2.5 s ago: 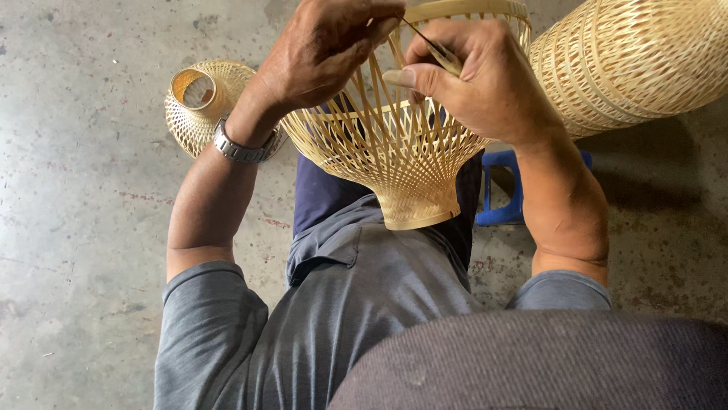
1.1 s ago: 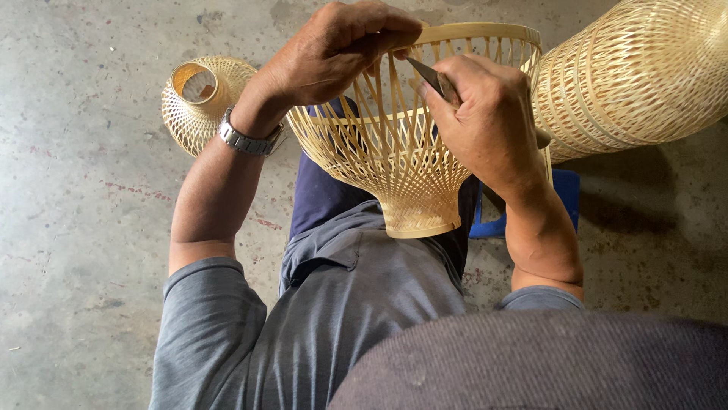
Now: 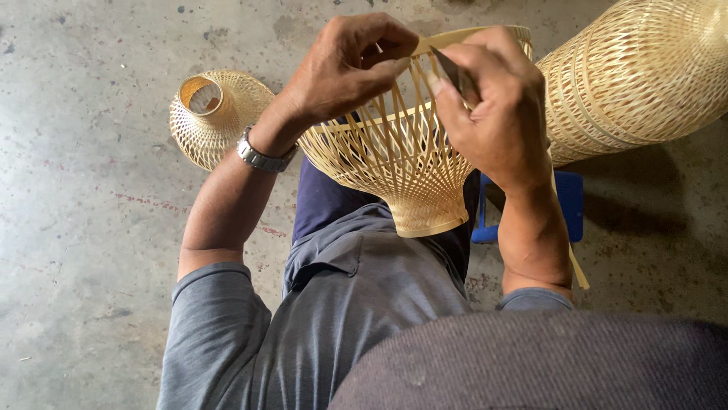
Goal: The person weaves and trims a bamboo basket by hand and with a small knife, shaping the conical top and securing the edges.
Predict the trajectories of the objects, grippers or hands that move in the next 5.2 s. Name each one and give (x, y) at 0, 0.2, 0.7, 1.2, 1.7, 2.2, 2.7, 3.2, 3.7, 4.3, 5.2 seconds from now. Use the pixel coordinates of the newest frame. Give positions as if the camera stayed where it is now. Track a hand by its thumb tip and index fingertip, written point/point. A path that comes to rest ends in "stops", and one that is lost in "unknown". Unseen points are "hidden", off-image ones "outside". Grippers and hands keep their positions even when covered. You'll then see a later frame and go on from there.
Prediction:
open-weave conical bamboo basket: (409, 131) (411, 135) (411, 141) (413, 132) (414, 90) (414, 55) (420, 64) (439, 74) (443, 75) (447, 70) (444, 67)
small wooden-handled knife: (461, 80) (443, 77) (428, 70) (492, 85) (570, 150) (505, 162) (504, 151) (527, 148) (538, 148) (541, 152) (530, 155)
left hand: (401, 60)/(412, 43) (404, 66)/(415, 51) (405, 78)/(404, 47) (384, 71)/(386, 62) (351, 39)/(360, 20) (333, 30)/(346, 17) (327, 55)/(334, 46) (335, 58)/(341, 46) (329, 67)/(333, 54) (327, 68)/(340, 44) (326, 66)/(329, 52)
right hand: (444, 75)/(447, 65) (429, 74)/(430, 45) (409, 75)/(428, 47) (471, 71)/(476, 47) (530, 131)/(545, 127) (494, 141)/(489, 132) (489, 124)/(491, 136) (510, 124)/(517, 150) (517, 124)/(518, 146) (523, 125)/(520, 140) (511, 130)/(507, 141)

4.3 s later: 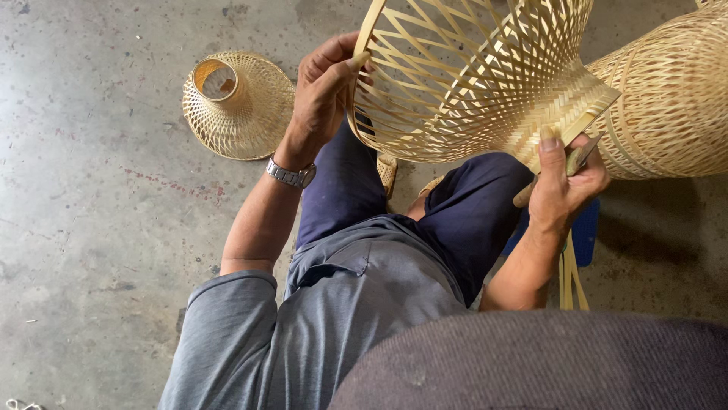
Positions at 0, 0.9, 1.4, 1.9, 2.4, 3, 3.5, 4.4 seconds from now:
open-weave conical bamboo basket: (478, 74) (474, 70) (471, 68) (468, 71) (463, 71) stops
small wooden-handled knife: (566, 166) (554, 169) (550, 170) (546, 170) (538, 170) (538, 173) (528, 176) (527, 174)
left hand: (353, 62)/(369, 38) (352, 60)/(356, 45) (347, 64)/(352, 44) (350, 66)/(355, 48) (346, 61)/(346, 47) (346, 64)/(353, 40) (346, 62)/(349, 47) (348, 65)/(352, 49)
right hand: (551, 137)/(544, 152) (537, 141)/(531, 151) (529, 142)/(525, 147) (526, 144)/(521, 153) (517, 144)/(513, 154) (516, 147)/(515, 163) (507, 151)/(507, 157) (506, 150)/(505, 162)

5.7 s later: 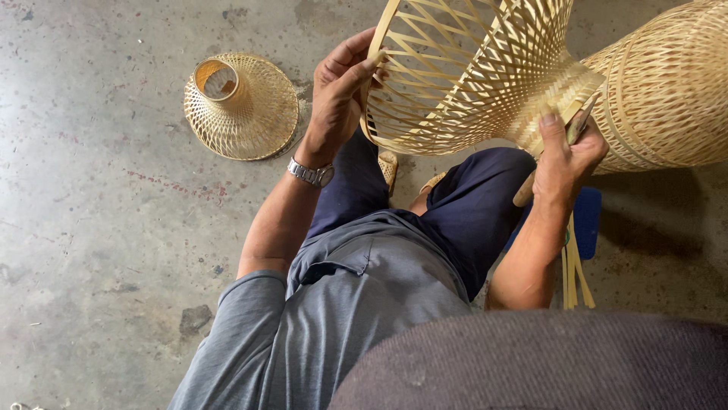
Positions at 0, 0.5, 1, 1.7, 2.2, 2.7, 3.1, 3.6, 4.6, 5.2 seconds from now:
open-weave conical bamboo basket: (478, 68) (477, 71) (488, 73) (491, 75) (486, 74) (487, 61) (481, 57) (495, 65) (476, 71) (477, 72)
small wooden-handled knife: (571, 133) (580, 126) (600, 124) (607, 126) (601, 125) (571, 136) (560, 134) (577, 142) (534, 161) (538, 158)
left hand: (371, 60)/(378, 31) (367, 52)/(370, 17) (375, 55)/(378, 17) (377, 69)/(379, 23) (372, 69)/(373, 23) (347, 48)/(363, 32) (350, 65)/(358, 51) (322, 65)/(319, 55) (369, 64)/(375, 54) (355, 67)/(365, 49)
right hand: (547, 110)/(549, 119) (556, 100)/(558, 127) (576, 99)/(571, 116) (582, 102)/(579, 125) (576, 96)/(574, 121) (553, 114)/(555, 139) (545, 111)/(548, 141) (563, 119)/(561, 141) (515, 138)/(527, 169) (517, 135)/(530, 167)

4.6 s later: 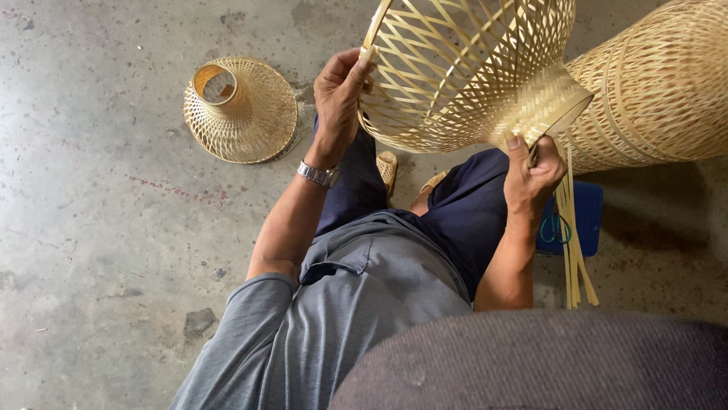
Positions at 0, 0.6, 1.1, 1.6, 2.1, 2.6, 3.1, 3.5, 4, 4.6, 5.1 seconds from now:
open-weave conical bamboo basket: (472, 66) (473, 67) (468, 74) (467, 72) (466, 59) (465, 63) (463, 62) (465, 60) (457, 55) (454, 66) (450, 71)
small wooden-handled knife: (533, 156) (537, 153) (542, 155) (545, 158) (490, 146) (482, 121) (478, 125) (482, 121) (544, 144) (558, 142) (535, 146)
left hand: (365, 62)/(371, 52) (351, 65)/(361, 47) (362, 60)/(364, 43) (356, 65)/(359, 43) (362, 72)/(363, 44) (359, 72)/(360, 45) (360, 74)/(362, 47) (360, 74)/(359, 47) (344, 69)/(341, 44) (346, 57)/(352, 40) (351, 67)/(353, 57)
right hand: (514, 133)/(527, 164) (515, 129)/(530, 162) (518, 133)/(533, 164) (527, 136)/(536, 158) (461, 130)/(478, 116) (446, 111)/(462, 99) (442, 115)/(458, 98) (445, 109)/(471, 88) (519, 114)/(530, 107) (539, 116)/(538, 123) (515, 121)/(520, 143)

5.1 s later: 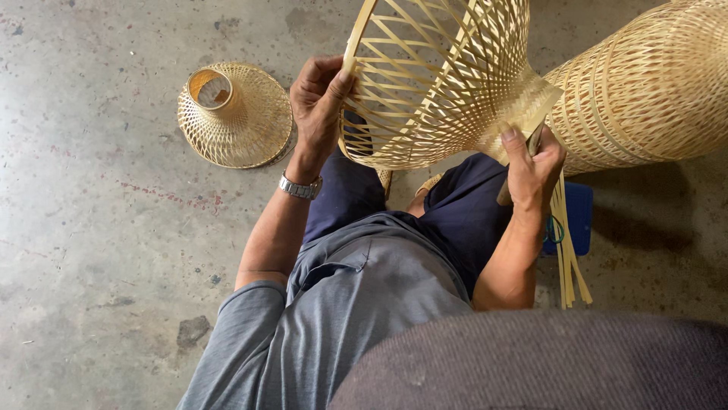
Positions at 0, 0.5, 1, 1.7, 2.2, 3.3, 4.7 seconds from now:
open-weave conical bamboo basket: (444, 77) (441, 76) (447, 70) (447, 66) (448, 61) (454, 74) (537, 113)
small wooden-handled knife: (528, 150) (514, 156) (507, 152) (508, 152) (508, 147) (535, 148) hidden
left hand: (347, 74)/(348, 63) (342, 75)/(342, 62) (335, 86)/(343, 83) (325, 72)/(342, 67) (333, 89)/(339, 80) (341, 116)/(358, 105) (375, 121)/(374, 90)
right hand: (508, 127)/(513, 148) (492, 137)/(497, 148) (483, 139)/(503, 153) (502, 132)/(507, 140) (480, 135)/(503, 155) (511, 131)/(528, 155) (544, 131)/(535, 121)

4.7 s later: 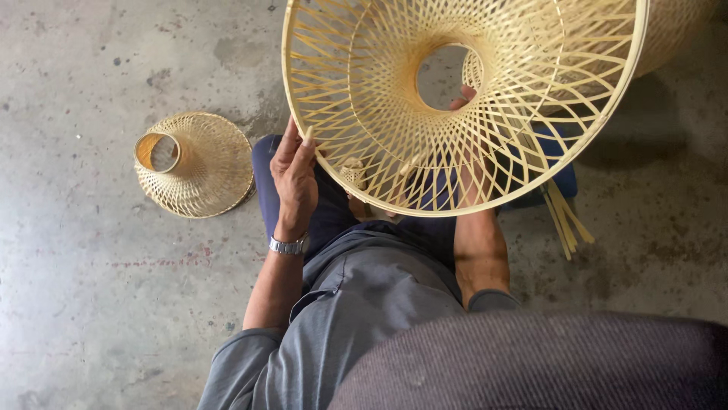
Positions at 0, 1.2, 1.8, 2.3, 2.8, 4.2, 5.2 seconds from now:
open-weave conical bamboo basket: (461, 82) (462, 79) (448, 90) (443, 75) (447, 81) (469, 90) (466, 102)
left hand: (309, 141)/(300, 112) (296, 121)/(273, 89) (281, 120)/(261, 93) (284, 118)/(275, 92) (255, 95)/(266, 103) (286, 102)/(280, 105) (319, 101)/(306, 100)
right hand: (478, 94)/(467, 88) (480, 73)/(463, 68) (485, 51)/(465, 49) (498, 51)/(476, 51) (507, 73)/(482, 73) (553, 84)/(521, 85) (571, 89)/(532, 92)

